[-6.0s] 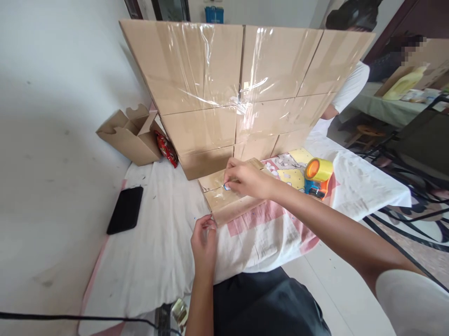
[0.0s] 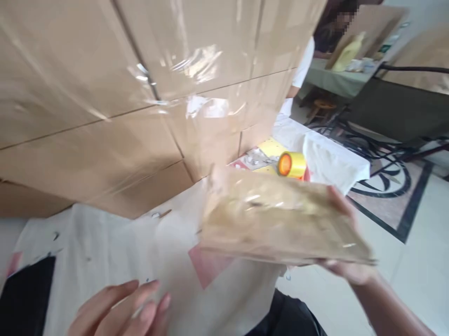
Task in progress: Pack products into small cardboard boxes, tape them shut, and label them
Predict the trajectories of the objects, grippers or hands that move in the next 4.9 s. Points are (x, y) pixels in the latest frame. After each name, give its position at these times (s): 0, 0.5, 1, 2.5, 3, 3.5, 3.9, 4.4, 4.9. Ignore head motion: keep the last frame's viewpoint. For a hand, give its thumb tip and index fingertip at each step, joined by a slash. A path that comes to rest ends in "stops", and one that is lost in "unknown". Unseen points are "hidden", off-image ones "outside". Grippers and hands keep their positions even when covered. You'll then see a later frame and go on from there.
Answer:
taped small cardboard box: (281, 219) (326, 132) (296, 116) stops
long small cardboard box: (32, 201) (32, 201) (32, 201) outside (93, 230) (195, 250) (194, 258) (187, 254) (184, 250)
red snack packet: hidden hidden hidden (51, 208) (202, 227) (174, 303) (178, 263) (178, 263) hidden
left hand: (167, 281)/(173, 286) (203, 278)/(209, 258) unknown
right hand: (319, 250)/(335, 185) (334, 144)/(365, 128) (303, 133)/(318, 113) (51, 221)/(69, 199) (227, 245)/(212, 219) (197, 270)/(158, 298) (229, 204)/(209, 180) (226, 244)/(222, 189) (298, 174)/(298, 168)

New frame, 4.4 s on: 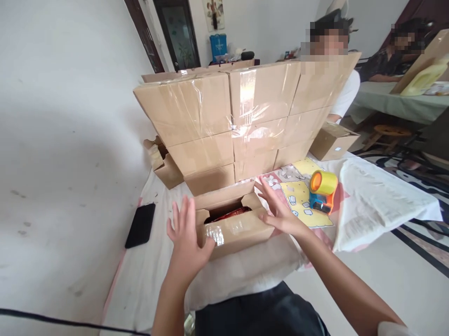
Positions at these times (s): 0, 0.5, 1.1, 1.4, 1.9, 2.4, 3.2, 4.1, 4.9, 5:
tape dispenser with yellow roll: (323, 191) (322, 192) (313, 214) (303, 250) (317, 254) (351, 198) (334, 190) stops
strip of clear tape: hidden hidden hidden hidden hidden (250, 269) (245, 256) (233, 217) (220, 210) (225, 209)
left hand: (208, 238)/(193, 202) (233, 242)/(224, 218) (266, 243)/(253, 224) (329, 278)/(320, 286) unknown
right hand: (258, 214)/(261, 181) (326, 190)/(328, 186) (340, 215)/(327, 198) (359, 280)/(321, 247) (379, 249)/(347, 248) (383, 189)/(364, 195) (247, 247)/(244, 246) (239, 213)/(239, 214) (230, 212)/(232, 202) (230, 209)/(232, 197)

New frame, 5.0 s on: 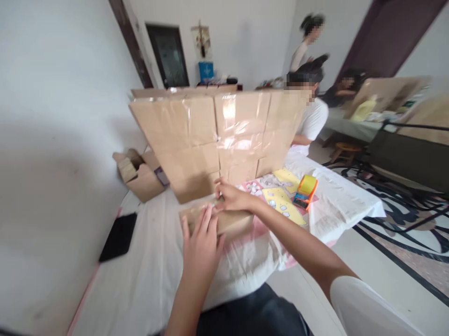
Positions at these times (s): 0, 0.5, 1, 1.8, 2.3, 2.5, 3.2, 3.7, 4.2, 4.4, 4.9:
long small cardboard box: (216, 222) (213, 219) (201, 226) stops
small blue-edged white label: hidden hidden hidden hidden (280, 205) (281, 204) (280, 204) (278, 199) (285, 205) (288, 207) (297, 214)
left hand: (218, 232)/(220, 219) (219, 235)/(224, 223) (288, 251)/(288, 228) (272, 202)/(273, 202) (276, 204)/(277, 204) (277, 206)/(280, 204) (276, 206)/(279, 207) (257, 196)/(259, 200) (262, 199)/(264, 203) (275, 206)/(275, 209) (268, 206)/(269, 205)
right hand: (214, 211)/(216, 200) (219, 199)/(221, 191) (295, 222)/(297, 216) (282, 210)/(280, 208) (279, 205)/(278, 210) (280, 205)/(279, 209) (279, 204)/(278, 209) (277, 199)/(278, 204) (275, 196)/(278, 201) (283, 197)/(288, 205) (297, 214)/(298, 222)

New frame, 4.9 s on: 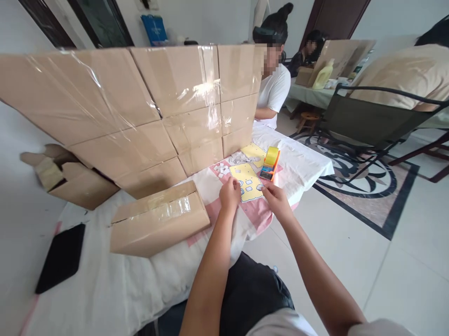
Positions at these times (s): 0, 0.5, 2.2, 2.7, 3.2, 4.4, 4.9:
long small cardboard box: (160, 220) (160, 220) (166, 223) (334, 172) (263, 124) stops
small cardboard box with old tape on flap: (74, 181) (74, 181) (74, 181) (74, 181) (74, 181) (49, 175) outside
flat purple product pack: hidden hidden hidden hidden hidden (111, 167) (142, 174)
small blue-edged white label: (260, 187) (264, 218) hidden hidden hidden hidden hidden
left hand: (236, 183)/(237, 182) (257, 208)/(254, 194) (133, 230)/(132, 211) (158, 243)/(153, 233) (165, 248)/(165, 239) (49, 188)/(53, 183) outside
right hand: (260, 187)/(262, 194) (266, 217)/(265, 224) (192, 266)/(203, 198) (352, 186)/(383, 165) (270, 122)/(287, 109) (101, 167)/(115, 166) (86, 199)/(88, 194)

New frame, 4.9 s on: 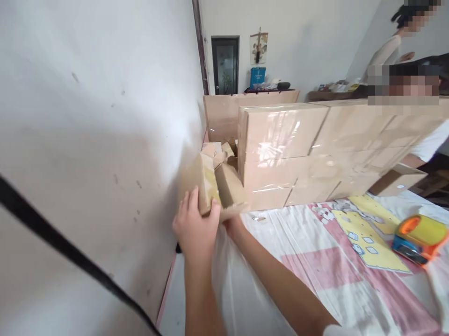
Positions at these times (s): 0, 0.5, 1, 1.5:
small cardboard box with old tape on flap: (213, 189) (312, 278) (326, 247) (316, 239)
flat purple product pack: (251, 190) (294, 215) (371, 261) (382, 285)
right hand: (226, 199)/(220, 193) (356, 301)/(342, 263) (354, 279)/(352, 254) (400, 293)/(398, 275)

